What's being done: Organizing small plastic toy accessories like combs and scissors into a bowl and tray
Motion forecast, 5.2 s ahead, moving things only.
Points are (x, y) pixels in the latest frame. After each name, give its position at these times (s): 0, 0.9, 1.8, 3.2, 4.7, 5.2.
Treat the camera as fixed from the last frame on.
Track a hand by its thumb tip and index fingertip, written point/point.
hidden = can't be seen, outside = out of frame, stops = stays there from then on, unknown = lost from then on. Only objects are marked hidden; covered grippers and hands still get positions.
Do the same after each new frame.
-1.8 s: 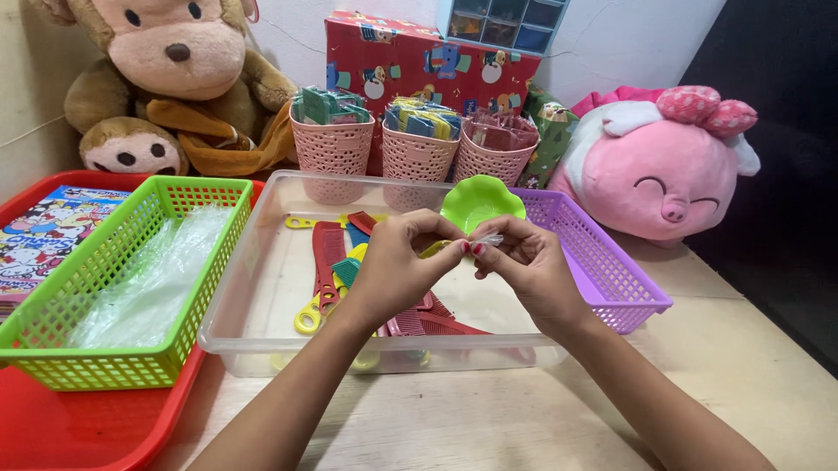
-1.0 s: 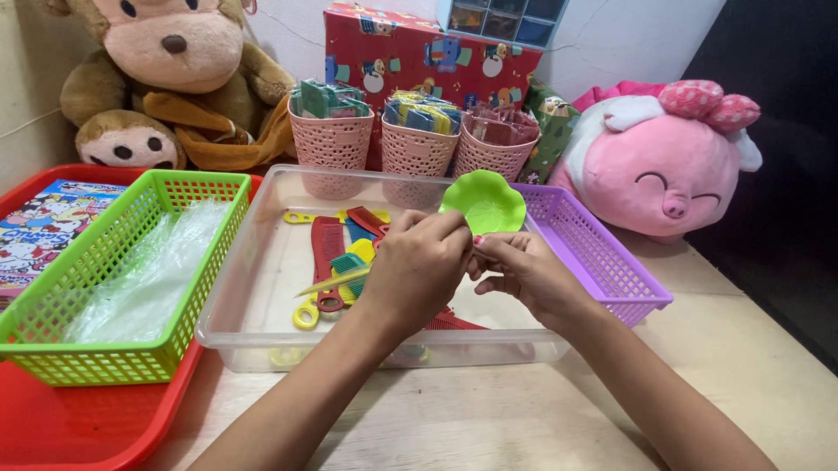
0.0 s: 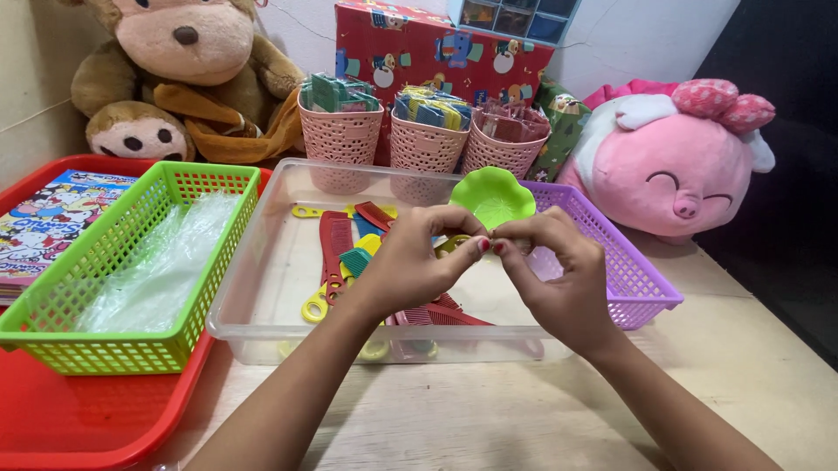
yellow comb in clear plastic sleeve: (448, 245) (446, 246) (357, 261) (371, 295) (397, 312) (468, 266)
left hand: (479, 244)/(487, 249) (481, 242)/(486, 254) (478, 255)/(471, 261) (487, 235)/(483, 248) (494, 282)/(490, 300) (481, 319)/(475, 270)
right hand: (497, 240)/(495, 234) (491, 242)/(487, 233) (486, 266)/(488, 257) (498, 240)/(490, 239) (488, 276)/(486, 283) (559, 225)/(555, 227)

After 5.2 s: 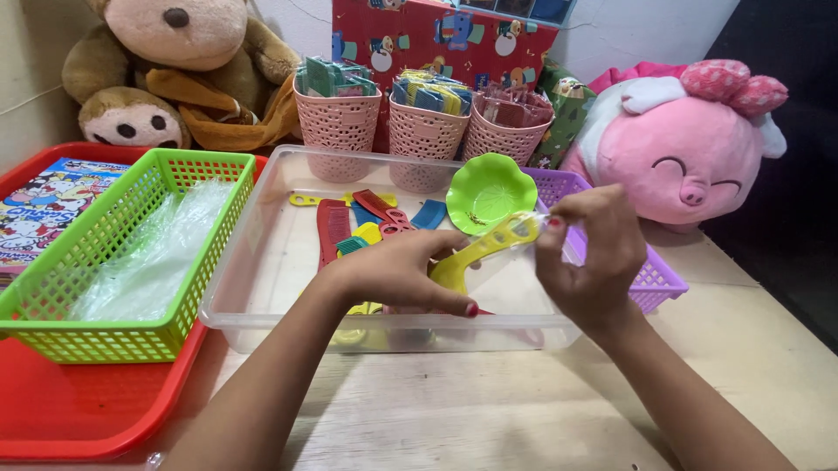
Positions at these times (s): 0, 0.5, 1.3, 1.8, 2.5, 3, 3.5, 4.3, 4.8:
yellow comb in clear plastic sleeve: (465, 258) (455, 161) (545, 177) (545, 180) (551, 142) (522, 169) (521, 175) (510, 177) (497, 170)
left hand: (477, 312)/(473, 262) (402, 139)/(373, 105) (480, 228)/(469, 186) (475, 242)/(477, 231) (454, 216)/(461, 201) (472, 262)/(482, 218) (461, 259)/(479, 187) (463, 264)/(475, 204) (457, 201)/(461, 154)
right hand: (559, 215)/(554, 217) (549, 191)/(548, 190) (549, 191)/(551, 188) (557, 190)/(551, 189) (520, 210)/(517, 209) (481, 231)/(479, 226) (478, 236)/(477, 229) (478, 240)/(477, 233) (479, 235)/(486, 225)

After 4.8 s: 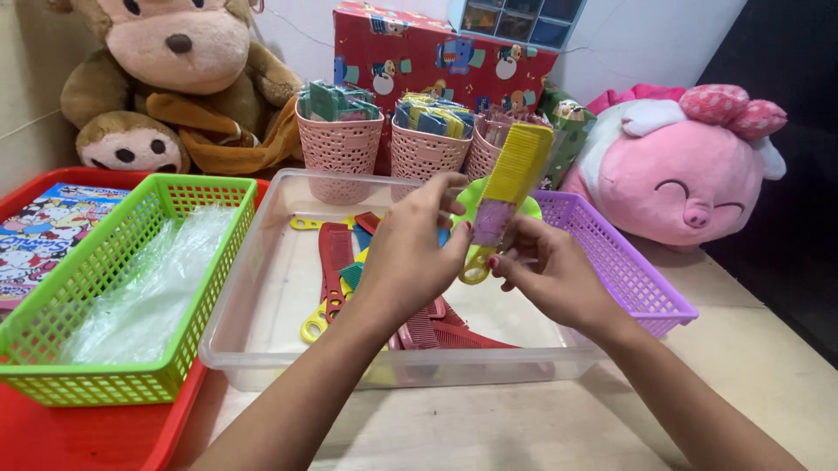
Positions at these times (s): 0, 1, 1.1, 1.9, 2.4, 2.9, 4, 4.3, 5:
yellow comb in clear plastic sleeve: (504, 196) (441, 68) (445, 48) (427, 84) (433, 115) (440, 116) (442, 127) stops
left hand: (464, 228)/(467, 180) (440, 74)/(446, 6) (443, 64)/outside (411, 99)/(428, 42) (430, 118)/(439, 106) (434, 134)/(452, 117) (441, 175)/(446, 109) (446, 273)/(457, 228) (350, 309)/(376, 271)
right hand: (485, 261)/(492, 250) (451, 113)/(442, 112) (454, 100)/(445, 100) (436, 118)/(451, 79) (442, 117)/(443, 95) (460, 136)/(455, 111) (439, 196)/(439, 122) (442, 286)/(441, 291) (425, 325)/(415, 298)

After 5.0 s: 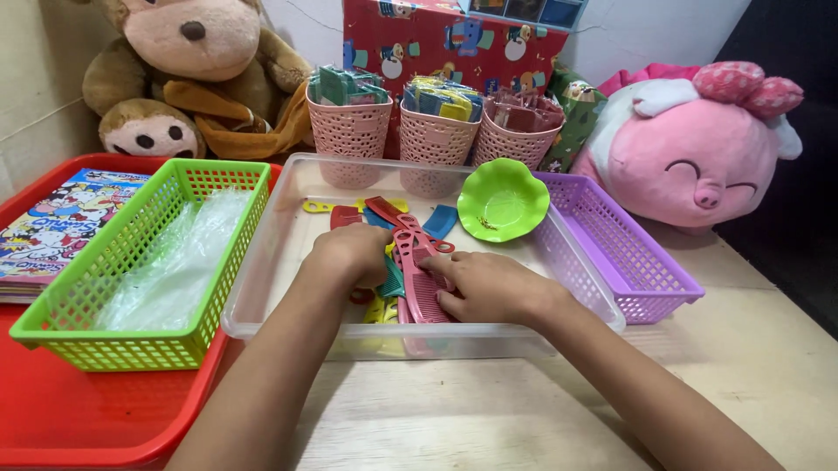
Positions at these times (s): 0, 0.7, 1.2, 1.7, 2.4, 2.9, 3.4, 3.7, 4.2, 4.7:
dark red comb: (477, 302) (469, 300) (464, 223) (450, 212) (437, 203) (440, 207) (432, 209) (435, 211) (447, 198) (448, 196)
left hand: (366, 281)/(390, 246) (426, 236)/(432, 222) (431, 173)/(441, 156) (429, 168)/(437, 157) (419, 154)/(425, 153) (426, 153)/(433, 154) (402, 130)/(411, 136) (417, 139)/(430, 157) (403, 137)/(411, 145) (400, 130)/(409, 199)
right hand: (438, 295)/(428, 270) (480, 300)/(429, 240) (449, 223)/(443, 203) (444, 235)/(454, 243) (438, 232)/(445, 219) (436, 236)/(442, 228) (443, 241)/(450, 232) (445, 240)/(446, 227) (441, 225)/(437, 226) (444, 222)/(441, 222)

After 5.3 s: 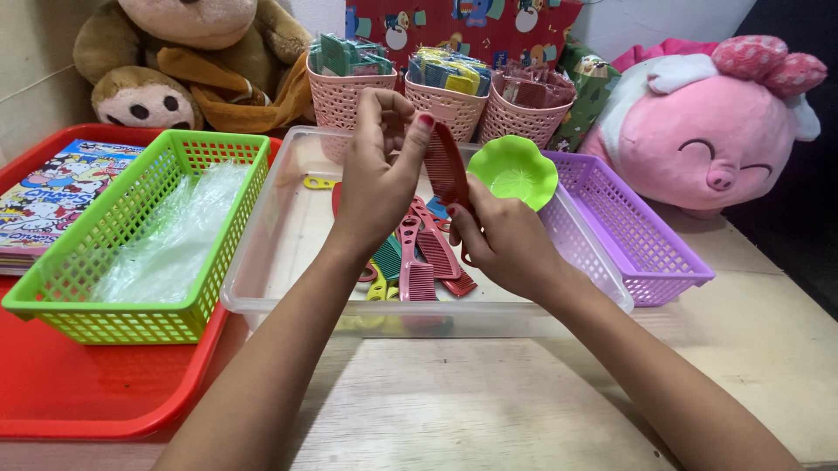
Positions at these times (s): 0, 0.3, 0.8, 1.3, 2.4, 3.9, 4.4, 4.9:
dark red comb: (450, 181) (454, 180) (437, 160) (458, 148) (451, 143) (462, 176) (463, 179) (477, 167)
left hand: (423, 114)/(408, 109) (435, 117)/(434, 117) (413, 100)/(409, 102) (456, 155)/(452, 146) (431, 142)/(426, 133) (442, 161)/(452, 151) (448, 165)/(457, 159) (450, 180)/(450, 182)
right hand: (447, 208)/(447, 195) (455, 201)/(441, 180) (453, 220)/(448, 212) (463, 215)/(455, 191) (459, 213)/(450, 205) (455, 208)/(479, 140) (445, 216)/(480, 143) (488, 191)/(471, 164)

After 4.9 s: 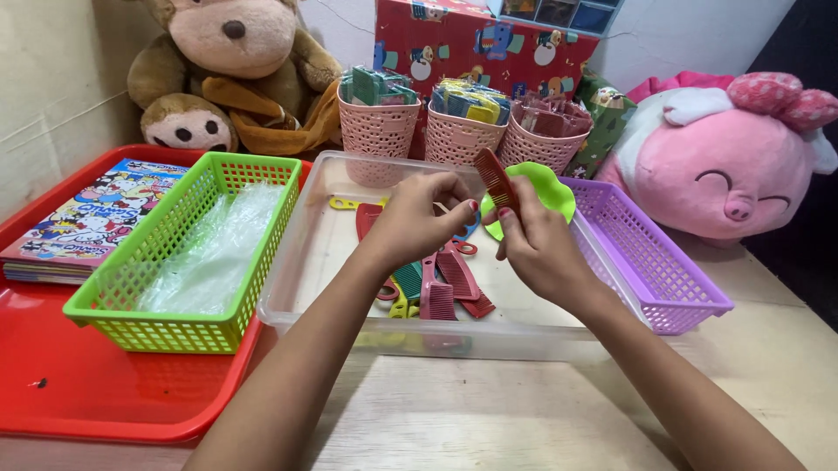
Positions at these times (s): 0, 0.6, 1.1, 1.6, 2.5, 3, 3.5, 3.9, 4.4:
dark red comb: (500, 194) (465, 274) (487, 303) (487, 303) (487, 303) hidden hidden hidden hidden
dark green comb: (409, 280) (409, 280) (409, 280) (412, 275) (414, 209) (423, 220) (436, 223) (440, 226) (447, 215)
left hand: (472, 204)/(472, 206) (369, 194)/(363, 203) (373, 233)/(376, 230) (393, 237)/(396, 220) (391, 157)/(392, 161) (408, 166)/(404, 166) (420, 192)/(422, 188) (429, 201)/(431, 200) (435, 211)/(437, 209)
right hand: (508, 215)/(492, 190) (475, 279)/(456, 239) (426, 266)/(423, 241) (404, 266)/(392, 243) (433, 263)/(428, 272) (431, 266)/(425, 248) (441, 269)/(438, 204) (430, 269)/(442, 214) (440, 252)/(446, 215)

